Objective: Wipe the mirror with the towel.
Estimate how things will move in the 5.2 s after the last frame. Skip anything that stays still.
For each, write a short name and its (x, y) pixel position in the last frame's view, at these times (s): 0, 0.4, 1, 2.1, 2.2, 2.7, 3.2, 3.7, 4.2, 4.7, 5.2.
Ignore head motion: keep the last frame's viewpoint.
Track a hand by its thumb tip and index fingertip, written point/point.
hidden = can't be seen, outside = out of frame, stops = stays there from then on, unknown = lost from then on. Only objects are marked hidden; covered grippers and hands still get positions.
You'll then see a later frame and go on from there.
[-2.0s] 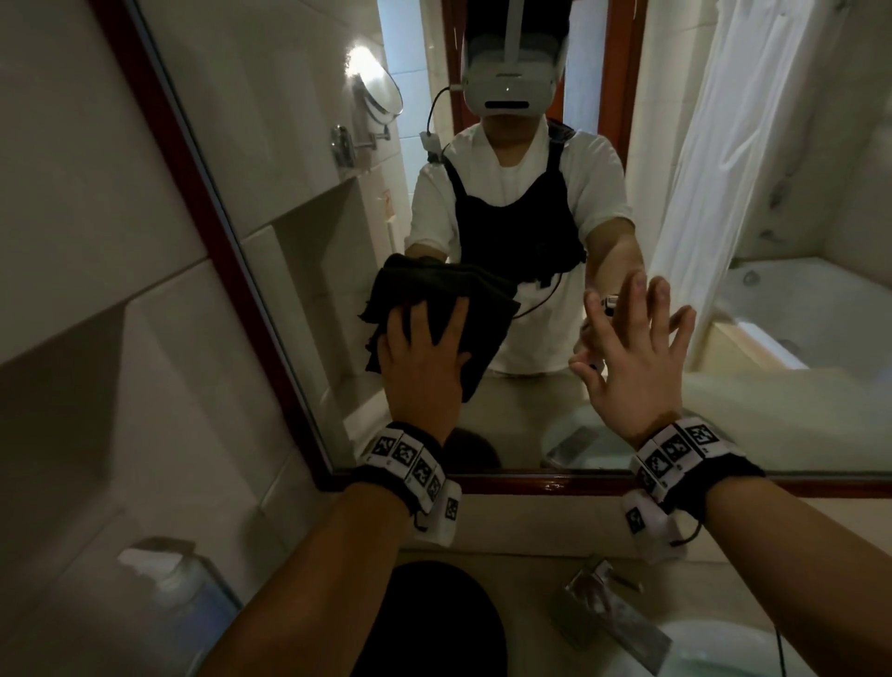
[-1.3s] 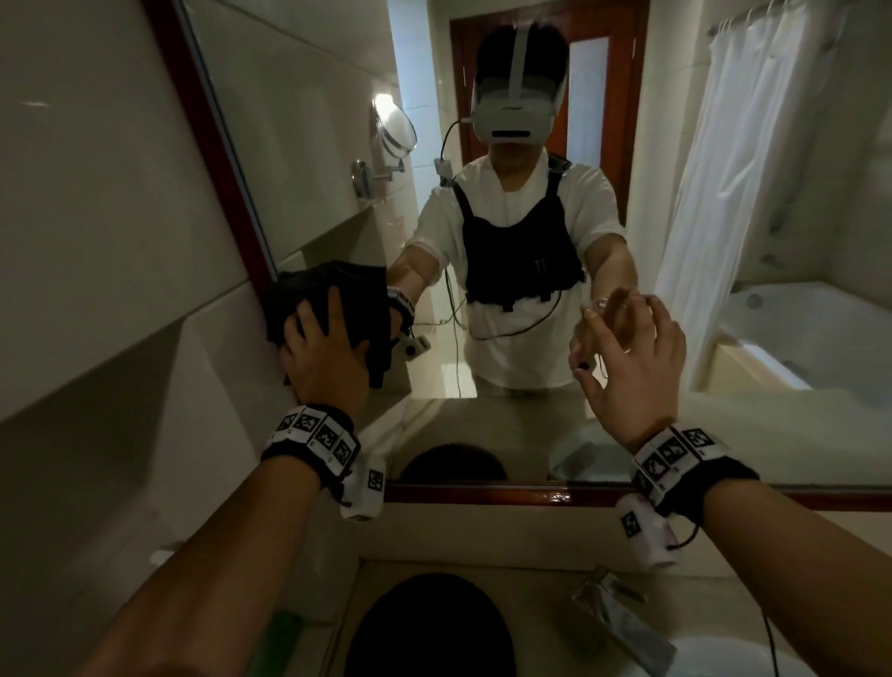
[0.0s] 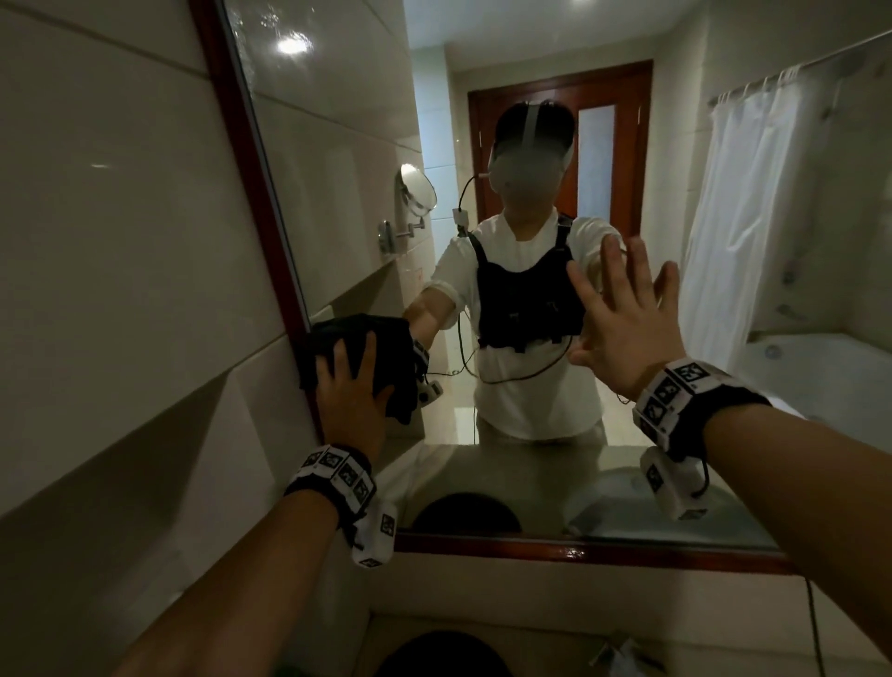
black towel: (361, 360) (404, 342) (390, 343) (450, 296) (441, 298) (348, 299) (348, 266) (443, 247) (375, 239) (330, 211) (397, 173)
left hand: (386, 395)/(369, 341) (440, 368)/(428, 320) (423, 377)/(407, 321) (485, 329)/(473, 269) (477, 329)/(463, 269) (380, 323)/(341, 265) (385, 287)/(347, 224) (478, 281)/(472, 213) (414, 267)/(389, 195) (372, 233)/(329, 167) (435, 197)/(420, 121)
right hand: (568, 354)/(578, 262) (569, 356)/(579, 262) (569, 357)/(581, 263) (569, 357)/(579, 266) (568, 357)/(580, 266) (571, 357)/(581, 265) (570, 358)/(580, 267) (570, 354)/(579, 268) (541, 237)/(553, 136) (535, 220)/(559, 105) (535, 220)/(558, 105)

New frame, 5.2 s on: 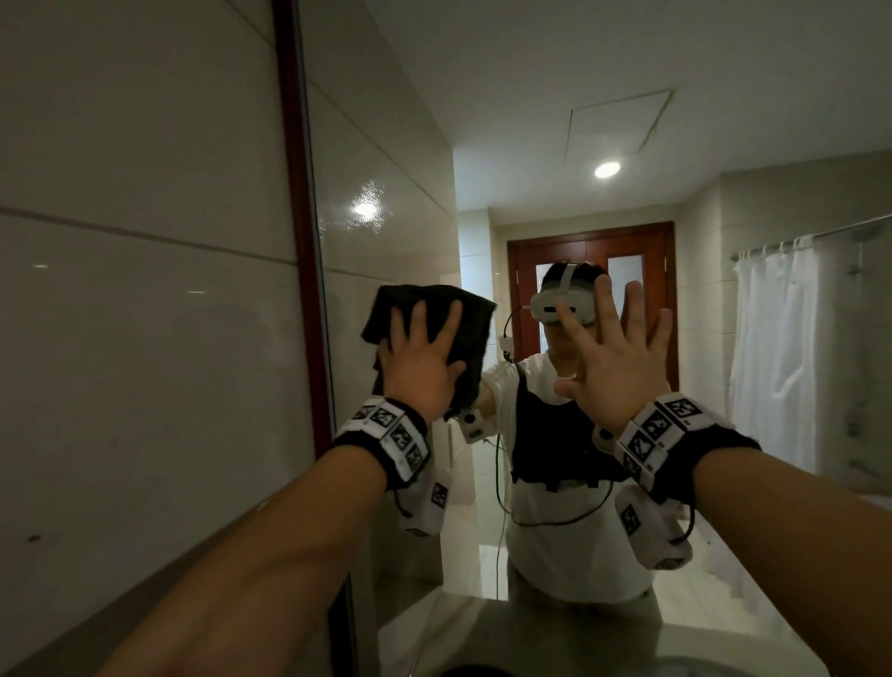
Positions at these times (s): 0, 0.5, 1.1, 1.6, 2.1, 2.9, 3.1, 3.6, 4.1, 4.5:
black towel: (429, 338) (442, 320) (422, 275) (414, 318) (373, 289) (376, 292) (364, 267) (354, 200) (434, 215) (454, 297)
left hand: (460, 358)/(451, 300) (472, 349)/(466, 284) (452, 298)/(442, 232) (433, 343)/(426, 292) (400, 316)/(381, 265) (400, 319)/(386, 267) (389, 294)/(374, 242) (382, 225)/(362, 175) (456, 246)/(454, 193) (475, 324)/(478, 270)
right hand: (548, 383)/(564, 296) (552, 377)/(562, 303) (531, 320)/(547, 235) (532, 318)/(549, 235) (531, 316)/(548, 234) (524, 316)/(538, 241) (514, 279)/(533, 223) (513, 269)/(531, 199) stops

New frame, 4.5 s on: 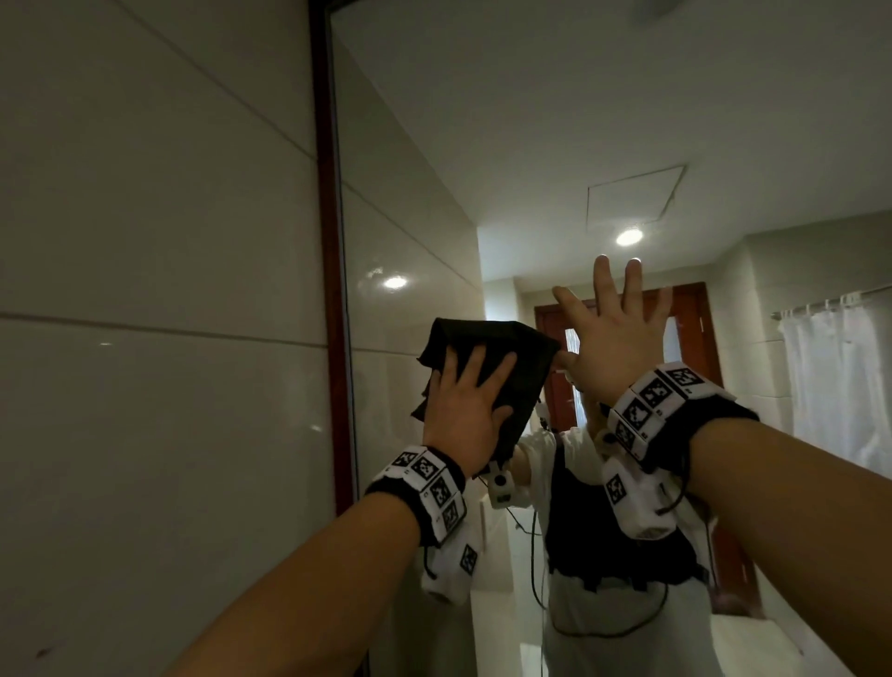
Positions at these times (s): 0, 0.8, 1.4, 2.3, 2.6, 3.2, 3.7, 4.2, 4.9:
black towel: (485, 377) (413, 268) (382, 293) (402, 453) (412, 393) (414, 304) (391, 295) (342, 292) (347, 365)
left hand: (508, 405)/(508, 350) (437, 290)/(424, 246) (408, 316)/(389, 275) (419, 475)/(414, 432) (421, 414)/(426, 374) (421, 329)/(424, 285) (382, 318)/(395, 280) (352, 317)/(347, 289) (360, 395)/(351, 383)
right hand: (547, 348)/(560, 282) (544, 347)/(559, 280) (548, 346)/(560, 282) (532, 429)/(545, 354) (534, 433)/(543, 358) (481, 384)/(486, 324) (469, 381)/(480, 314) (469, 382)/(481, 315) (466, 399)/(474, 335)

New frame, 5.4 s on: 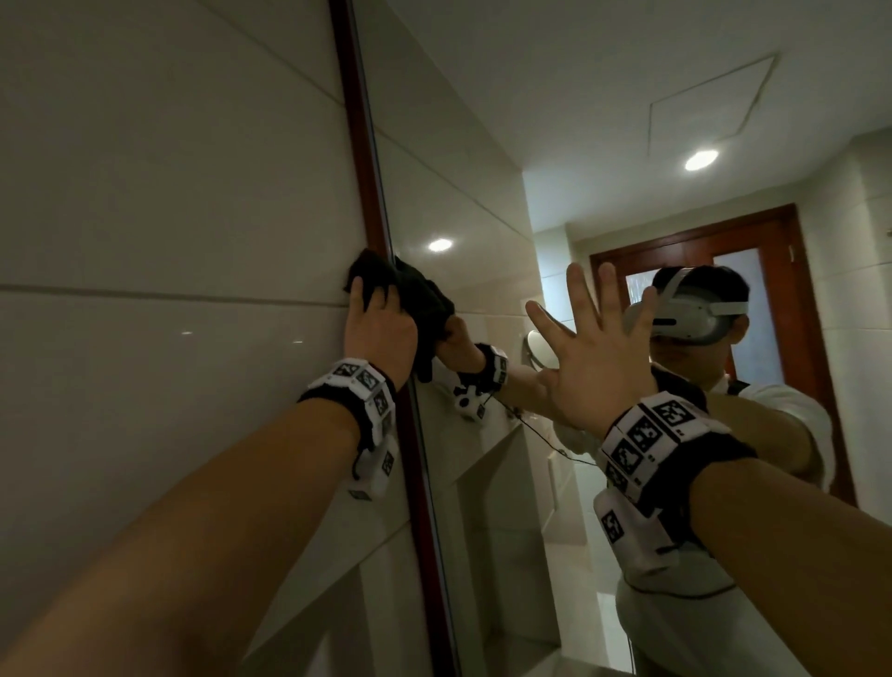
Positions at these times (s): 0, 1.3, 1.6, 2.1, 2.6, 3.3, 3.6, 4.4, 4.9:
black towel: (394, 303) (409, 400) (426, 484) (423, 467) (413, 412) (442, 576) (457, 642) (452, 630) outside
left hand: (409, 337)/(404, 306) (429, 449)/(421, 403) (442, 544)/(432, 489) (440, 532)/(433, 470) (437, 471)/(424, 414) (454, 645)/(447, 589) outside/(464, 660) outside/(460, 648) outside
right hand: (533, 366)/(535, 295) (564, 471)/(542, 405) (603, 527)/(553, 458) (607, 546)/(562, 478) (610, 544)/(558, 475) (611, 551)/(559, 493) (607, 594)/(559, 535) outside outside

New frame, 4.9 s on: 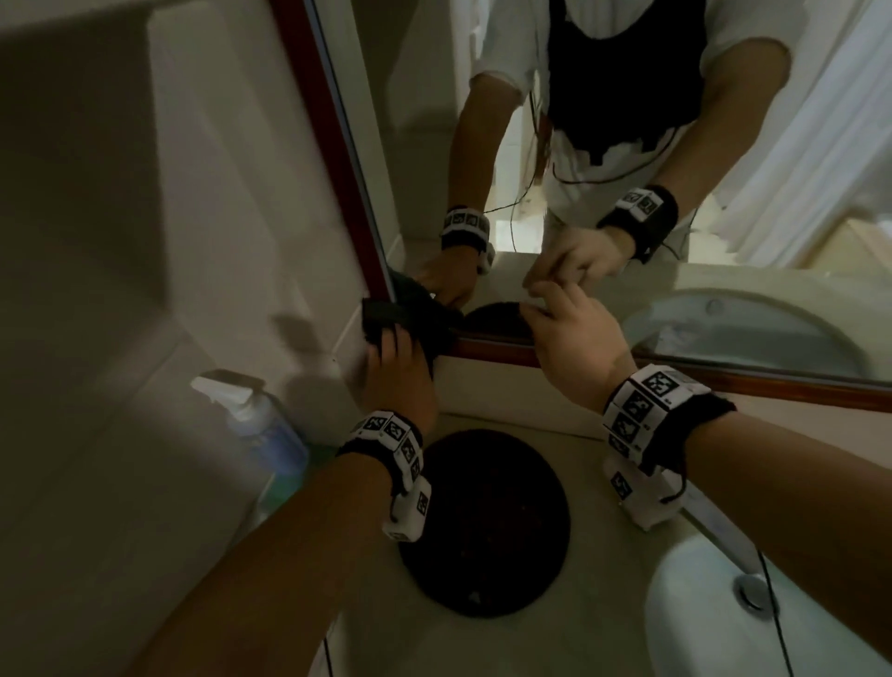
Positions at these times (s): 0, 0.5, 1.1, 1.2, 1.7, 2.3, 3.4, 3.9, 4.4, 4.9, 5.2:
black towel: (404, 321) (450, 345) (552, 360) (552, 359) (538, 332) (515, 353) (628, 362) (523, 351) (640, 367) (788, 388) (725, 378)
left hand: (425, 373)/(416, 336) (473, 384)/(462, 347) (560, 402)/(565, 358) (549, 400)/(564, 358) (508, 361)/(522, 333) (445, 367)/(450, 342) (463, 344)/(455, 343) (445, 377)/(445, 373) (481, 346)/(472, 358) (521, 381)/(521, 381) (524, 396)/(530, 390)
right hand: (545, 339)/(531, 314) (554, 370)/(546, 355) (576, 383)/(578, 398) (567, 382)/(567, 394) (555, 333)/(557, 314) (526, 402)/(504, 358) (626, 386)/(622, 357) (531, 368)/(522, 357) (640, 375)/(638, 369) (801, 392)/(802, 388) (726, 383)/(732, 380)

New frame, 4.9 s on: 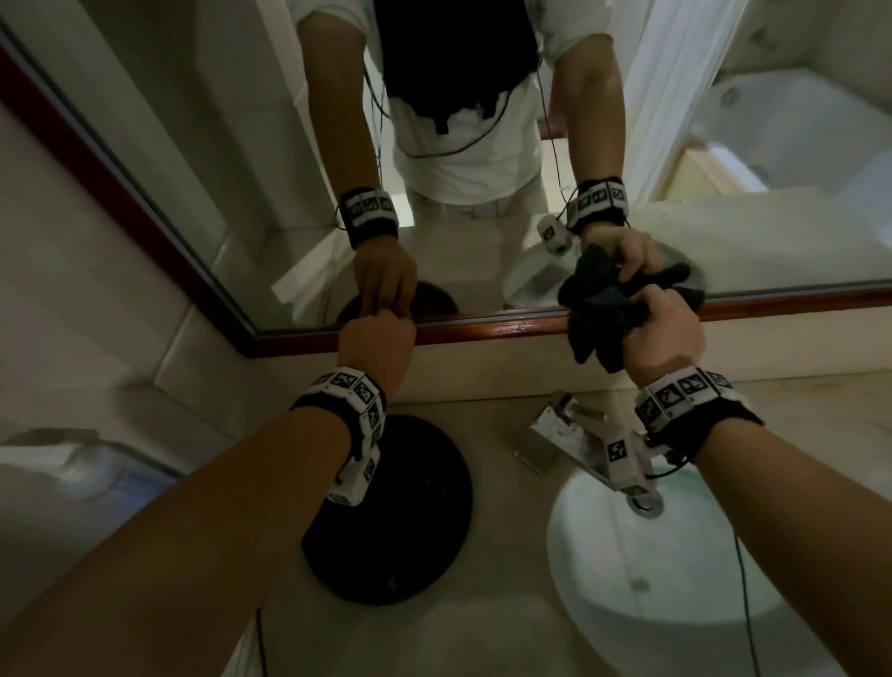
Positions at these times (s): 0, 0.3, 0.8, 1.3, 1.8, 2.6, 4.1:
black towel: (620, 315) (568, 318) (473, 326) (626, 312) (744, 305) (601, 310) outside
left hand: (389, 361)/(388, 362) (395, 376)/(396, 369) (387, 376)/(386, 370) (495, 321)/(489, 331) (499, 354)/(508, 349) (498, 353)/(498, 352) (623, 320)/(610, 324)
right hand: (630, 317)/(630, 313) (569, 323)/(574, 318) (482, 329)/(484, 327) (631, 320)/(631, 313) (748, 305)/(752, 299) (605, 306)/(605, 309) outside

